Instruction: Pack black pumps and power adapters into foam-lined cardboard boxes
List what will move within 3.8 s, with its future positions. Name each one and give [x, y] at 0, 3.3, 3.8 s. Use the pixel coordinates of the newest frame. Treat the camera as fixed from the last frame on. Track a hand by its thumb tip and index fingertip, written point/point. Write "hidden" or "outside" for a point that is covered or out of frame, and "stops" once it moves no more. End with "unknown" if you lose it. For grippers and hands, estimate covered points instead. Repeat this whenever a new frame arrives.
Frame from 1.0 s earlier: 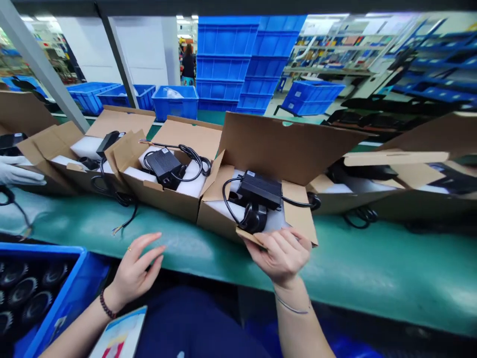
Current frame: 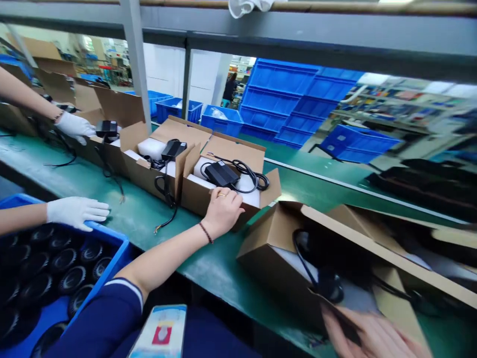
open cardboard box with foam and adapter: [320, 273] [414, 261] [414, 261]
foam-lined cardboard box: [224, 187] [206, 287] [216, 266]
black power adapter with cable: [221, 174] hidden [299, 272]
left hand: [251, 216]/[244, 207] [261, 225]/[248, 226] [256, 205]/[245, 211]

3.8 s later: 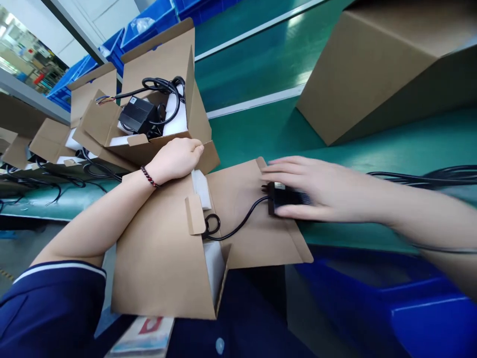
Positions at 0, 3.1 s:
black power adapter with cable: [287, 199] [298, 187]
white foam block: [200, 187] [236, 173]
left hand: [201, 145]/[196, 160] [236, 201]/[247, 136]
right hand: [266, 209]/[254, 186] [365, 198]/[460, 167]

